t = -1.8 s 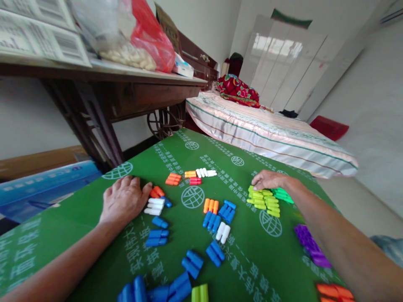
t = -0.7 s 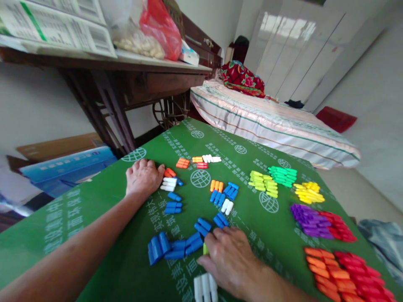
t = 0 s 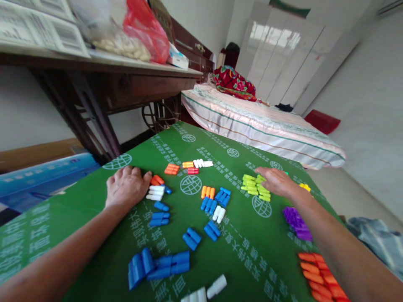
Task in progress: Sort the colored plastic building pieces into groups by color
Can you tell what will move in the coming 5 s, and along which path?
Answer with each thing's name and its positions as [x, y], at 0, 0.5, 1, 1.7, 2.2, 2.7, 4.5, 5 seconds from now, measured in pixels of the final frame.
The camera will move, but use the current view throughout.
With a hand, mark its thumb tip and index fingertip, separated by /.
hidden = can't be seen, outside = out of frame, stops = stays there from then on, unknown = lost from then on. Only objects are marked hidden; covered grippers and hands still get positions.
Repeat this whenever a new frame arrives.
left hand: [151, 172]/[141, 175] [152, 173]/[141, 175] [152, 173]/[142, 175] [151, 172]/[141, 176] [150, 173]/[141, 176] [151, 173]/[140, 176] [149, 176]/[141, 175] [144, 191]/[142, 187]
right hand: [264, 183]/[254, 173] [264, 180]/[252, 173] [267, 183]/[254, 177] [259, 173]/[250, 170] [254, 175]/[249, 175] [251, 176]/[248, 176] [254, 269]/[245, 260] unknown

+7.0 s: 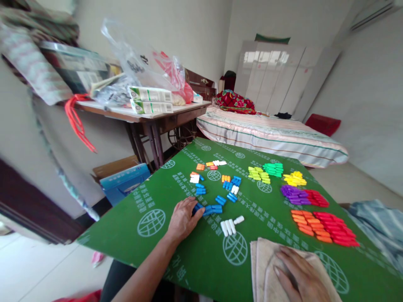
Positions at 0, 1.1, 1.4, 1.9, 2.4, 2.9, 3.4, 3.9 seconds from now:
white building piece triple: [228, 227] [228, 227] [228, 227] [223, 231] [224, 227] [274, 213] stops
single white building piece: [239, 220] [238, 209] [241, 212] [241, 212] [241, 212] [241, 212] [241, 212] [240, 217]
right hand: [279, 272]/[278, 255] [220, 232]/[225, 223] [218, 232]/[224, 224] [225, 244]/[222, 230] [226, 236]/[224, 231] [272, 215]/[275, 216] [256, 219]/[257, 213] [240, 225]/[236, 216]

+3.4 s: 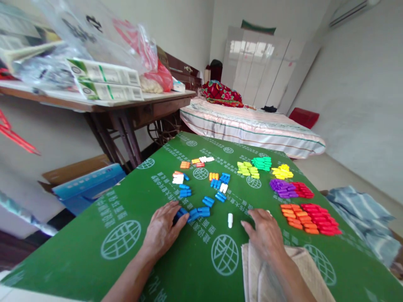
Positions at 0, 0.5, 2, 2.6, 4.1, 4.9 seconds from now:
single white building piece: [230, 220] [230, 223] [260, 219] [266, 218] hidden [261, 222]
white building piece pair: [224, 188] [224, 188] [224, 188] [224, 188] [241, 209] [250, 219]
left hand: [187, 216]/[183, 209] [187, 216]/[183, 210] [188, 215]/[183, 209] [184, 211]/[180, 203] [170, 177]/[161, 177] [169, 177]/[160, 178]
right hand: [247, 221]/[247, 214] [230, 229]/[225, 219] [262, 225]/[257, 214] [264, 218]/[260, 212] [246, 215]/[239, 211] [235, 194]/[230, 188]

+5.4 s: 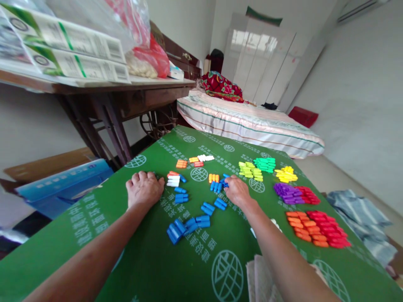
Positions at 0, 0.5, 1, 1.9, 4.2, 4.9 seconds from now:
small blue building piece cluster: [225, 182] [251, 192] [266, 195] [270, 200] stops
blue building piece triple: [216, 187] [216, 187] [216, 187] [215, 186] [264, 191] [264, 191]
right hand: [227, 188]/[225, 185] [254, 198]/[253, 197] [269, 199]/[268, 199] [214, 190]/[217, 187] [267, 209]/[264, 197] [274, 208]/[271, 201]

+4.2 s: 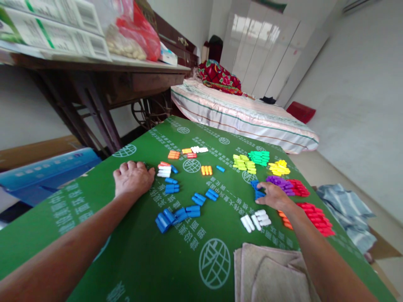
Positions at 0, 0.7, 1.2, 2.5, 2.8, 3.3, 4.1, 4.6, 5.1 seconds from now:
blue building piece pair: [212, 195] [212, 195] [212, 195] hidden [226, 195] [250, 194] [253, 194] stops

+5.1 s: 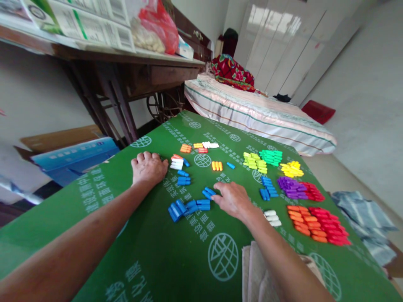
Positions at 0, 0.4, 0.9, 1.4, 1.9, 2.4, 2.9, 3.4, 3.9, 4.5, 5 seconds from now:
blue building piece pair: [208, 193] [221, 193] [248, 193] [257, 194] stops
stacked blue building pieces: [177, 211] [177, 211] [177, 211] [177, 211] [177, 211] [177, 211] [177, 211] [171, 211] [247, 177] [256, 176] [256, 174]
right hand: [214, 198]/[215, 194] [224, 197]/[224, 196] [248, 192]/[246, 186] [261, 199]/[254, 191] [256, 197]/[253, 188] [230, 197]/[227, 189] [191, 218]/[191, 210] [170, 221]/[170, 210] [241, 182]/[246, 179] [255, 181]/[257, 178] [251, 176]/[254, 176]

